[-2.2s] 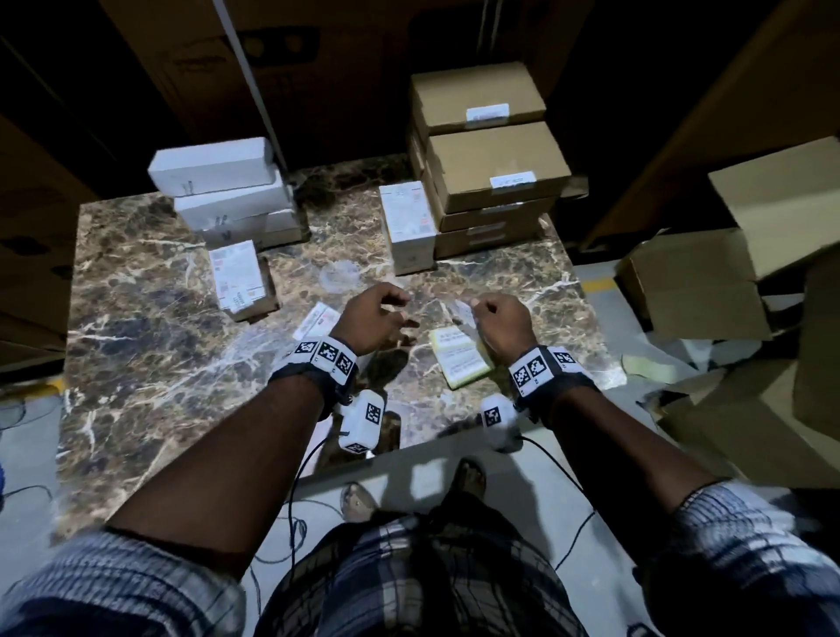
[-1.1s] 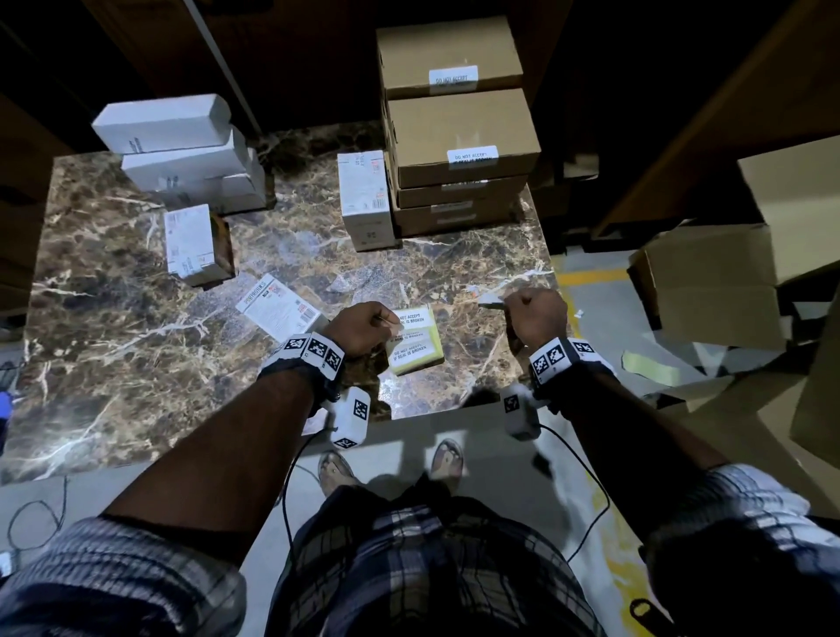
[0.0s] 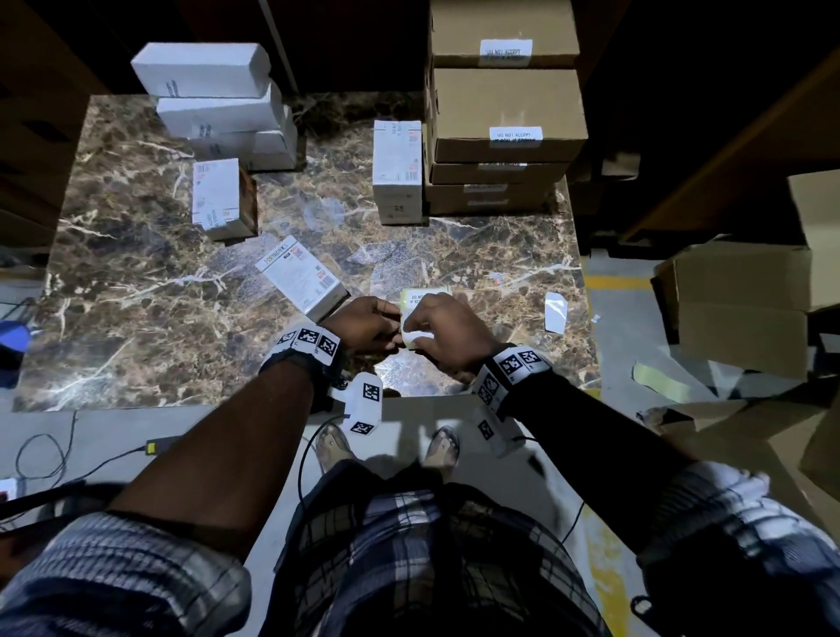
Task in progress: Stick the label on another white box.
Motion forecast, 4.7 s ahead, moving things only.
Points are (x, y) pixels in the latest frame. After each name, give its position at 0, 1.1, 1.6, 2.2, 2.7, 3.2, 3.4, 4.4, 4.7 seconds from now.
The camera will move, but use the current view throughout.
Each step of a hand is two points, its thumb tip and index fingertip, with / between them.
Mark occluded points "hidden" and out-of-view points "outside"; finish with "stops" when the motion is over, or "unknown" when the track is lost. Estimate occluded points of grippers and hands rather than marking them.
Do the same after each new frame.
yellow-backed label sheet: (420, 313) (418, 315) (422, 320) (426, 320) (415, 329) stops
white seal label: hidden (419, 328) (426, 324) (457, 310) (394, 280) (327, 281) (323, 276) (306, 235) (311, 253)
left hand: (392, 329)/(404, 331) (410, 341)/(403, 311) (402, 348)/(407, 323) (406, 347)/(408, 330) (382, 258)/(394, 289) (309, 286)/(308, 292) (278, 283)/(283, 283) (272, 265)/(263, 244) (274, 272)/(262, 250)
right hand: (413, 341)/(407, 326) (422, 312)/(420, 319) (431, 313)/(434, 324) (482, 300)/(475, 310) (404, 280)/(407, 284) (332, 276)/(340, 262) (331, 271)/(333, 264) (307, 255)/(318, 241) (307, 268)/(322, 253)

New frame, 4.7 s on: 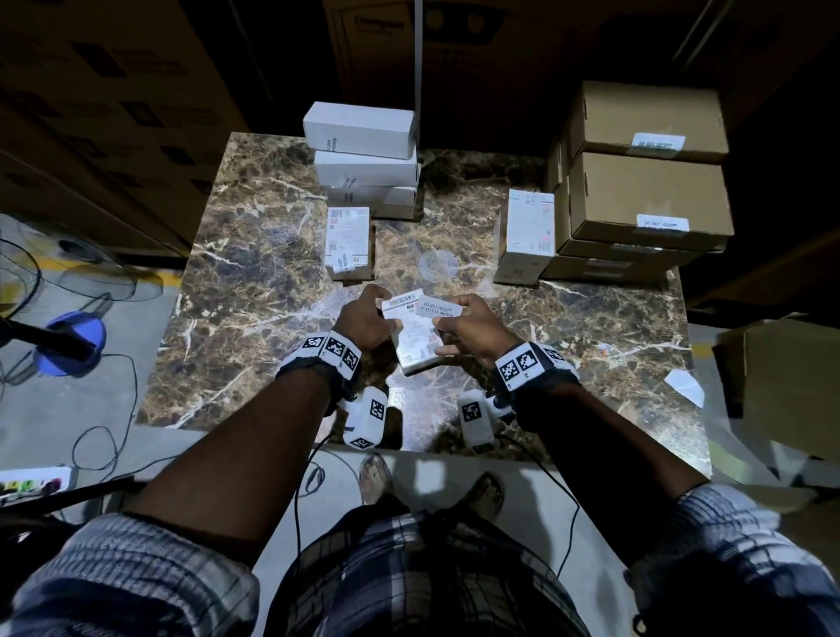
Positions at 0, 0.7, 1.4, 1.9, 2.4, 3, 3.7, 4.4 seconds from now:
small white printed box: (413, 331) (419, 305) stops
white seal label: (438, 309) (446, 277) (436, 293) (410, 286) hidden hidden (415, 269) (415, 275)
left hand: (398, 322)/(386, 297) (405, 296)/(397, 265) (400, 297)/(401, 273) (402, 295)/(402, 267) (401, 292)/(402, 263) (400, 292)/(399, 263) (402, 290)/(401, 262) (399, 303)/(398, 270)
right hand: (434, 323)/(447, 309) (440, 289)/(454, 277) (442, 282)/(436, 264) (423, 276)/(415, 270) (432, 268)/(416, 262) (430, 270)/(409, 263) (408, 285)/(427, 266) (418, 285)/(427, 276)

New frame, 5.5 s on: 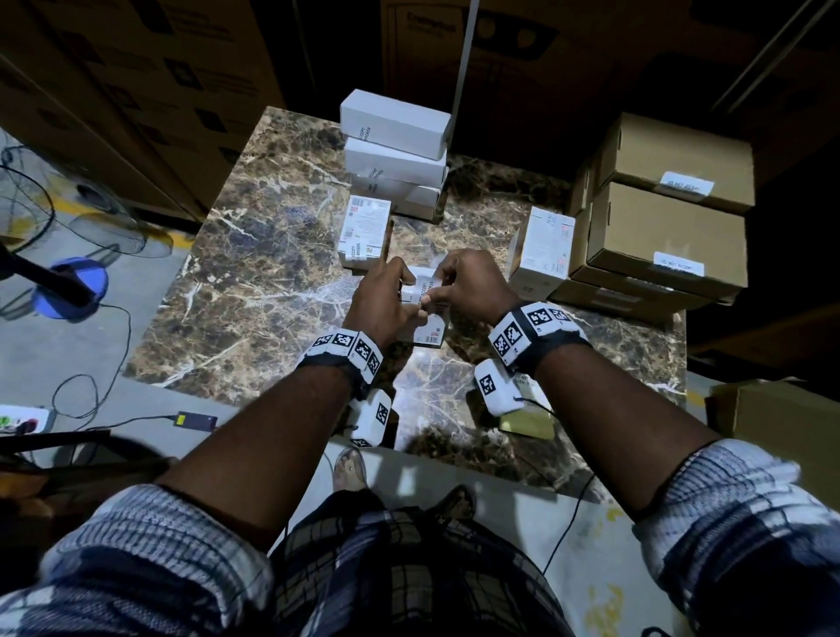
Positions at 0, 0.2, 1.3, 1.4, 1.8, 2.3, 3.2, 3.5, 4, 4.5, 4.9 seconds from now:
small white printed box: (424, 313) (423, 313) (421, 317) (422, 315) (420, 316) (420, 317) (419, 313) (420, 308) (434, 299) (471, 259) (487, 256)
white seal label: (424, 285) (421, 289) (419, 301) (421, 299) (422, 298) (423, 301) (423, 302) (426, 295) (444, 277) (478, 236) (494, 234)
left hand: (425, 317)/(407, 287) (421, 319)/(407, 294) (421, 305)/(396, 307) (421, 302)/(396, 303) (409, 291)/(394, 288) (420, 294)/(392, 288) (405, 298)/(385, 311) (407, 277)/(395, 288) (421, 289)/(421, 274) (451, 279)/(458, 253) (465, 273)/(466, 254)
right hand: (423, 302)/(436, 295) (422, 312)/(435, 298) (423, 292)/(437, 291) (430, 293)/(439, 289) (418, 308)/(437, 290) (426, 304)/(439, 288) (433, 301)/(445, 286) (440, 294)/(450, 280) (451, 306)/(461, 298) (475, 285)/(484, 278) (490, 285)/(500, 289)

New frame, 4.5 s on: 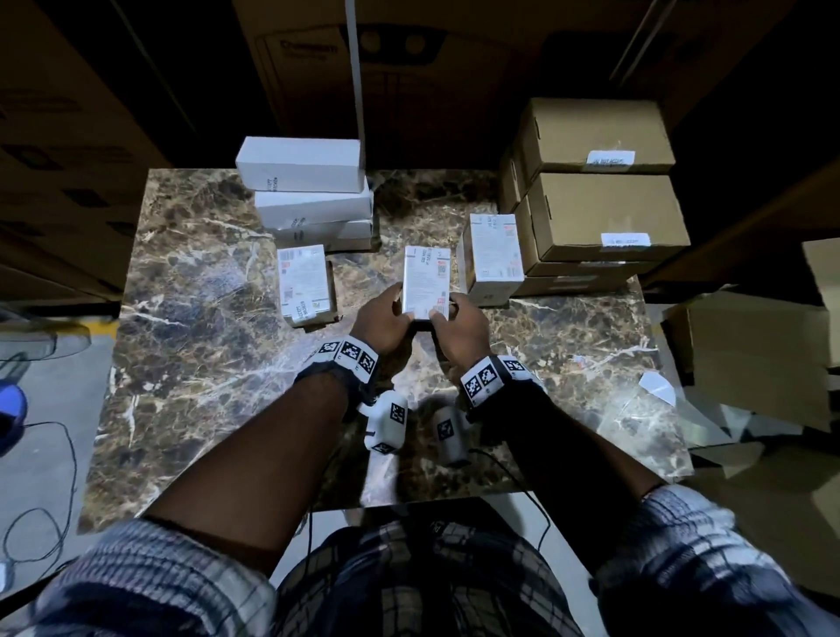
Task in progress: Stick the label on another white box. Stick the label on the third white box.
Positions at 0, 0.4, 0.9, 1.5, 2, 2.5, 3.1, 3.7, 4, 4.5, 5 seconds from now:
small white printed box: (425, 284) (439, 273) stops
small white printed box: (306, 285) (306, 285) (306, 285) (306, 285) (312, 297) (329, 355) (356, 351) (367, 363) (370, 366) (365, 372) (361, 370)
white seal label: (425, 257) (440, 249) stops
white seal label: hidden hidden hidden (306, 311) (309, 315) (319, 346) (349, 340) (357, 346) (360, 347) (357, 351) (350, 333)
left hand: (411, 311)/(410, 281) (423, 298)/(417, 277) (425, 306)/(415, 283) (276, 324)/(266, 292) (289, 340)/(283, 299) (295, 357)/(309, 326) (321, 349)/(330, 330) (355, 368)/(349, 322) (354, 373)/(352, 326) (351, 375)/(349, 332) (338, 357)/(343, 332)
right hand: (437, 310)/(443, 298) (451, 302)/(461, 301) (456, 308)/(465, 310) (331, 322)/(341, 298) (331, 342)/(328, 294) (324, 367)/(341, 340) (349, 373)/(359, 315) (361, 336)/(366, 350) (373, 342)/(376, 351) (365, 343)/(379, 352) (357, 339)/(363, 332)

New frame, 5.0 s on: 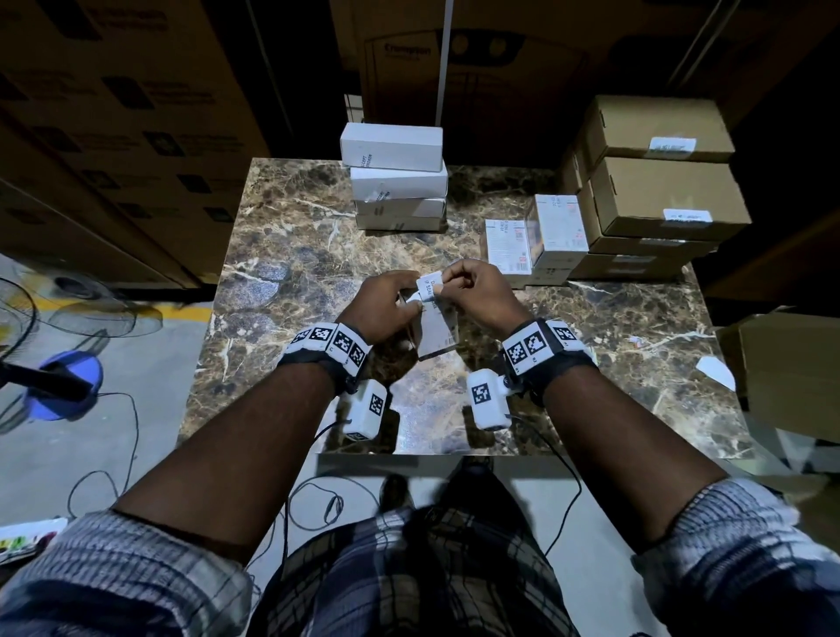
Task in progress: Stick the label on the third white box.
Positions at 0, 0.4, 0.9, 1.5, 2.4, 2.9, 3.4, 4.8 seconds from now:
small white printed box: (432, 326) (440, 331) (443, 339) (444, 349) stops
white seal label: (429, 284) (427, 292) (435, 293) (447, 294) (446, 299) stops
left hand: (418, 303)/(422, 284) (421, 316)/(422, 291) (423, 307)/(424, 292) (430, 332)/(422, 303) (434, 345)/(420, 297) (432, 346)/(418, 300) (432, 346)/(421, 304) (431, 345)/(420, 307)
right hand: (435, 290)/(441, 284) (437, 290)/(440, 291) (444, 291)/(445, 292) (452, 303)/(455, 301) (447, 311)/(452, 300) (443, 318)/(451, 300) (443, 319)/(448, 299) (442, 306)/(441, 310)

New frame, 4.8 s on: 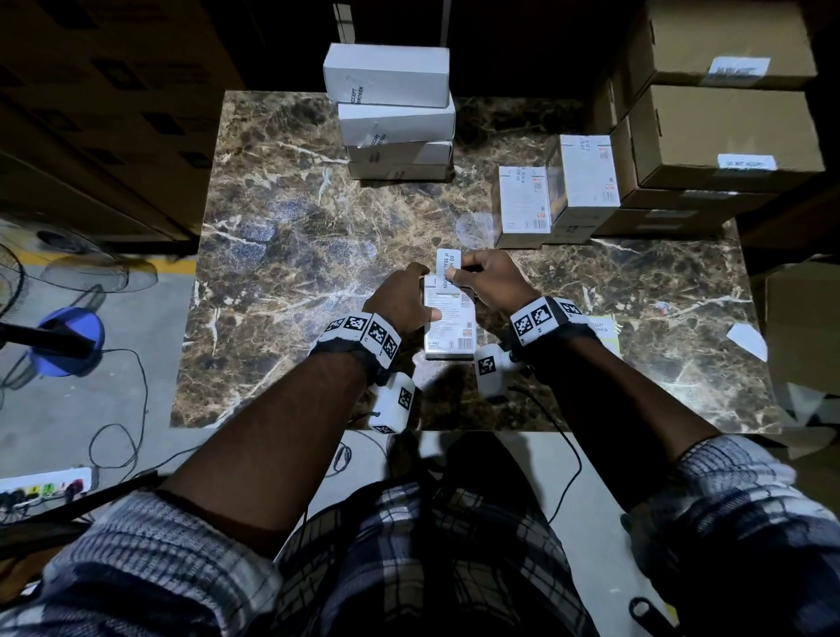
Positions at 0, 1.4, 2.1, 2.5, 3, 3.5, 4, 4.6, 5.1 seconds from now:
small white printed box: (450, 319) (450, 319) (447, 319) (447, 323) (447, 307) (449, 293) stops
white seal label: (448, 267) (448, 272) (447, 273) (446, 276) (445, 265) (451, 250) (448, 252) (445, 258) (445, 273)
left hand: (435, 315)/(424, 272) (435, 313)/(420, 274) (439, 317)/(417, 265) (434, 316)/(433, 268) (437, 301)/(421, 263) (432, 278)/(428, 253) (428, 283)/(426, 255) (427, 290)/(424, 265) (425, 301)/(421, 278)
right hand: (448, 272)/(447, 276) (436, 289)/(465, 272) (463, 297)/(458, 294) (459, 316)/(458, 311) (451, 303)/(471, 267) (453, 281)/(469, 254) (441, 271)/(457, 259) (436, 265)/(465, 268) (448, 255)/(479, 260)

